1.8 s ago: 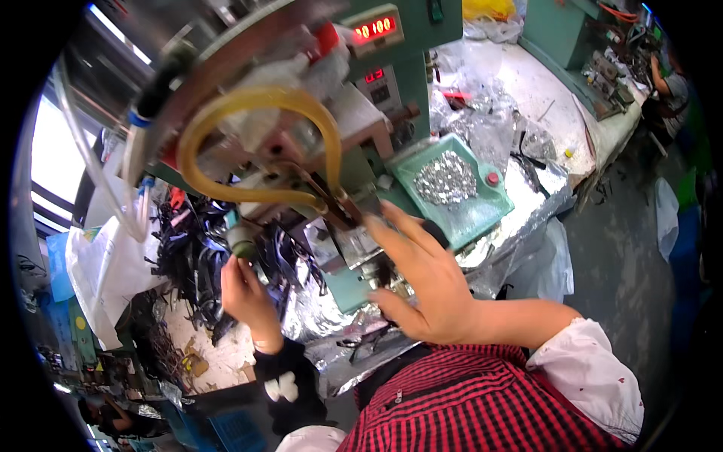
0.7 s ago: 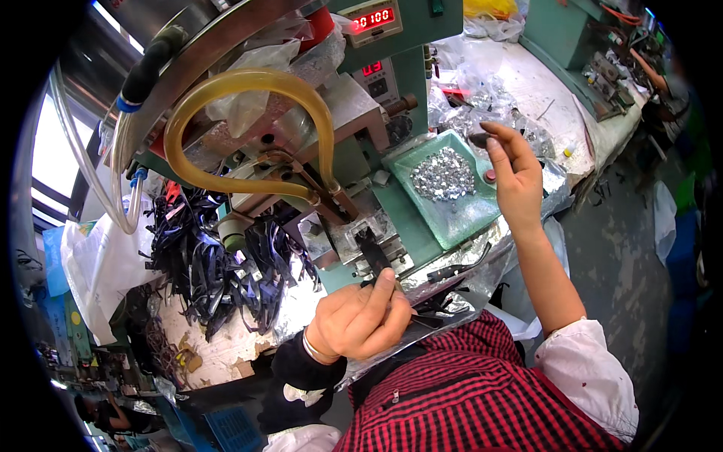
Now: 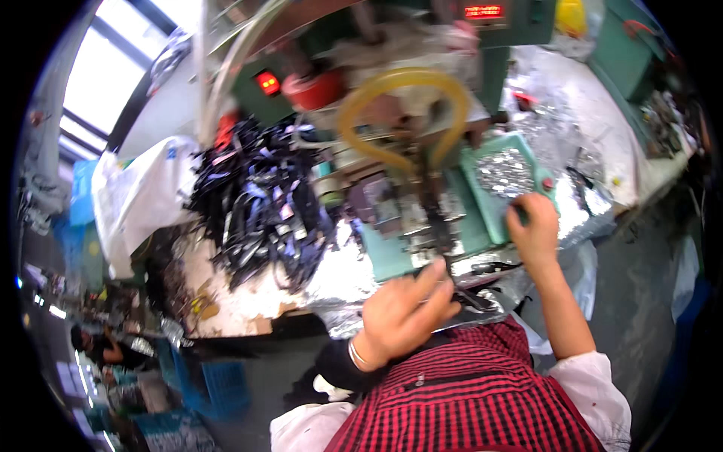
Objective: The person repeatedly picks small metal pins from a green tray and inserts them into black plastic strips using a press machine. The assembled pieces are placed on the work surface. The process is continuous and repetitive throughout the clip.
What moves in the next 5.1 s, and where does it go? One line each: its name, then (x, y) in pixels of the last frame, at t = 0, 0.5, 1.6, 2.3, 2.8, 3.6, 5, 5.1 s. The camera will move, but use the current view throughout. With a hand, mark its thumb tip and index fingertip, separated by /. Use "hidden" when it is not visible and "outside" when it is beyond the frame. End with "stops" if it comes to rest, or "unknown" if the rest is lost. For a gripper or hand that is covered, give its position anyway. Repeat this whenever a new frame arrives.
black plastic strip: hidden hidden (321, 200) (430, 226) (424, 227) (444, 251) hidden hidden
black plastic strip: hidden hidden hidden hidden hidden (292, 242) (435, 228) (436, 226)
left hand: (443, 300)/(444, 284) (338, 214)/(332, 214) (318, 201)/(322, 194) (453, 260)/(456, 253) (446, 259)/(449, 251) (317, 259)/(306, 243) (448, 261)/(452, 254) (449, 262)/(453, 255)
right hand: (512, 211)/(516, 203) (507, 168)/(503, 157) (433, 201)/(446, 158) (505, 216)/(497, 195) (511, 207)/(516, 202) (533, 209)/(532, 199) (527, 204)/(522, 190) (536, 184)/(532, 168)

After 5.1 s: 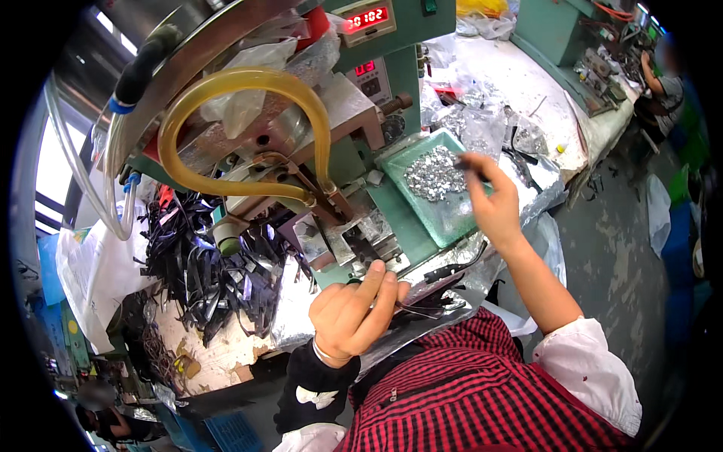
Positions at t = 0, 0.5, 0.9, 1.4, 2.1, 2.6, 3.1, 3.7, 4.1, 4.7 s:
black plastic strip: (364, 251) (370, 251) (375, 269) (375, 269) (375, 269) hidden hidden hidden hidden hidden
black plastic strip: hidden hidden hidden hidden (253, 276) (311, 280) (269, 271) (365, 249) (384, 268) (384, 268)
left hand: (391, 280)/(390, 274) (395, 280)/(389, 273) (358, 329)/(350, 318) (258, 249)/(249, 261) (234, 274)/(240, 271) (283, 295)/(275, 292) (255, 273)/(257, 269) (393, 275)/(388, 276) (319, 279)/(295, 266) (298, 246)/(290, 243)
right hand: (470, 176)/(463, 161) (474, 188)/(473, 179) (471, 200)/(475, 196) (459, 186)/(456, 178) (365, 214)/(370, 174) (353, 234)/(356, 183) (355, 255)/(358, 190) (466, 203)/(467, 189) (464, 196)/(463, 184) (482, 189)/(480, 181)

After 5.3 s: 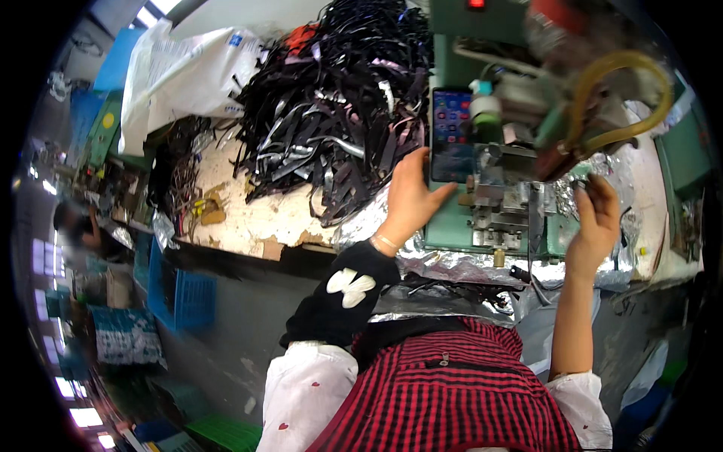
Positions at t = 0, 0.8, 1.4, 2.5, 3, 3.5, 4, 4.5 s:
black plastic strip: hidden hidden (541, 199) (540, 211) (541, 234) stops
black plastic strip: hidden hidden hidden hidden hidden hidden (368, 145) (502, 195)
left hand: (448, 184)/(424, 149) (353, 133)/(345, 134) (510, 228)/(524, 218) (527, 252)/(536, 242) (475, 220)/(468, 195) (451, 178)/(411, 132) (363, 159)/(368, 150) (512, 233)/(513, 226)
right hand: (581, 194)/(590, 178) (572, 227)/(581, 213) (542, 232)/(563, 168) (589, 210)/(594, 207) (590, 220)/(593, 211) (585, 218)/(587, 212) (542, 186)/(552, 170) (544, 227)/(563, 178)

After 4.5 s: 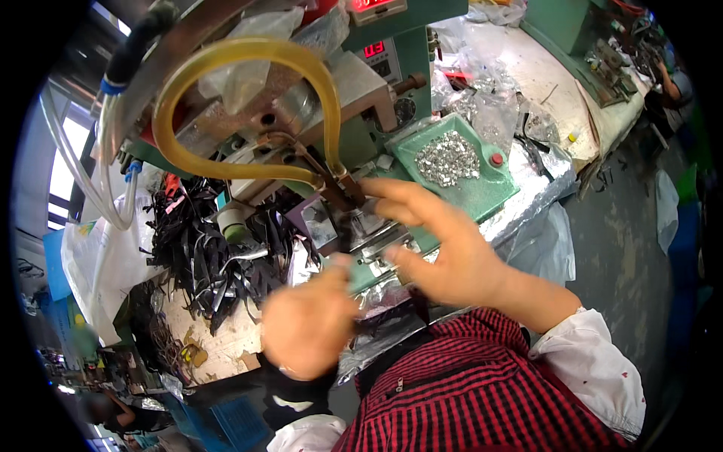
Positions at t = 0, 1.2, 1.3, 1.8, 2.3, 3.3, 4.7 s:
black plastic strip: (342, 242) (404, 244) (404, 244) (404, 244) hidden hidden hidden
black plastic strip: hidden hidden hidden (258, 239) (269, 230) (383, 224) (399, 248)
left hand: (344, 287)/(341, 280) (255, 278)/(245, 270) (255, 238)/(247, 239) (266, 247)/(260, 264) (255, 262)/(239, 253) (389, 263)/(402, 247) (254, 265)/(256, 264)
right hand: (401, 240)/(388, 184) (463, 180)/(464, 170) (448, 170)/(447, 158) (453, 201)/(445, 189) (370, 216)/(376, 163) (468, 193)/(470, 186) (386, 201)/(394, 163)

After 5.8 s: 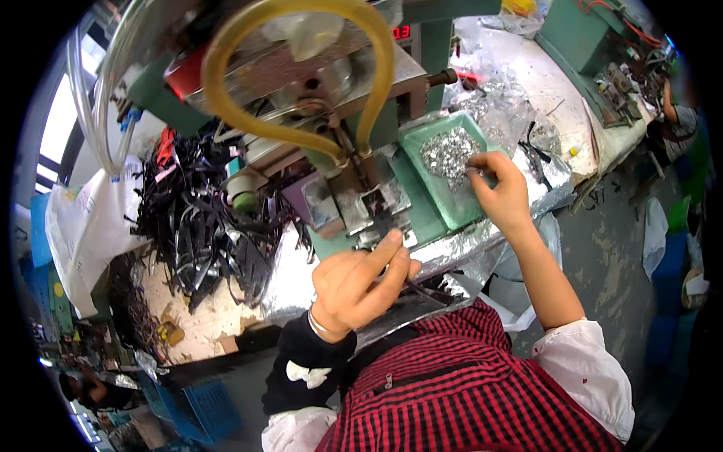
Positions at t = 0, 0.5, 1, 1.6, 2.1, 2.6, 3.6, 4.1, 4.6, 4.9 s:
black plastic strip: (383, 221) (393, 245) (393, 245) (393, 245) hidden hidden hidden hidden hidden hidden
black plastic strip: hidden hidden (244, 209) (269, 241) (384, 224) (381, 223) (388, 241) (388, 241) hidden hidden
black plastic strip: hidden hidden hidden hidden hidden hidden (213, 244) (263, 247) (385, 219) (384, 223)
left hand: (404, 259)/(404, 253) (290, 296)/(274, 281) (261, 220)/(254, 230) (243, 243)/(244, 236) (408, 267)/(407, 260) (396, 262)/(403, 257) (218, 254)/(205, 237) (231, 253)/(239, 247) (397, 258)/(401, 254) (398, 256)/(403, 254)
right hand: (474, 173)/(474, 164) (478, 181)/(480, 177) (497, 185)/(495, 176) (384, 187)/(396, 145) (451, 189)/(441, 169) (468, 192)/(474, 185) (486, 204)/(485, 193) (384, 190)/(394, 152) (446, 177)/(445, 148) (476, 165)/(477, 152)

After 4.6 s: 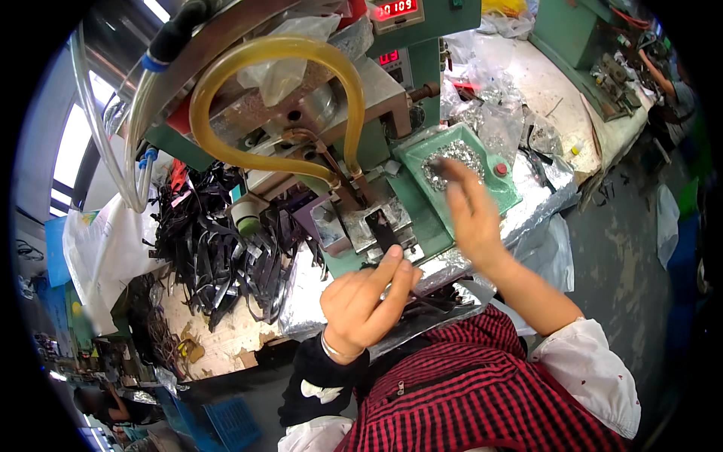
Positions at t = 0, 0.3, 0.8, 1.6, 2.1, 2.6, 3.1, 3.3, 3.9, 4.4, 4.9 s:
black plastic strip: (384, 235) (385, 238) (391, 258) (391, 258) hidden hidden hidden hidden hidden hidden hidden
black plastic strip: hidden hidden hidden (253, 242) (256, 228) (381, 235) (394, 254) (394, 254) (394, 254) (394, 254) hidden
black plastic strip: hidden hidden hidden hidden hidden hidden hidden hidden (235, 285) (283, 254) (383, 233)
left hand: (402, 270)/(404, 266) (403, 268)/(407, 266) (305, 317)/(303, 310) (260, 247)/(259, 247) (235, 247)/(239, 238) (403, 270)/(406, 267) (391, 317)/(383, 305) (259, 299)/(254, 296) (244, 291)/(242, 293) (271, 271)/(272, 264) (408, 269)/(404, 266)
right hand: (445, 191)/(443, 162) (476, 175)/(478, 162) (472, 193)/(469, 184) (418, 204)/(416, 187) (373, 222)/(381, 174) (474, 160)/(479, 129) (468, 209)/(472, 204) (472, 193)/(469, 185) (492, 209)/(490, 199) (381, 211)/(387, 172) (461, 164)/(467, 131)

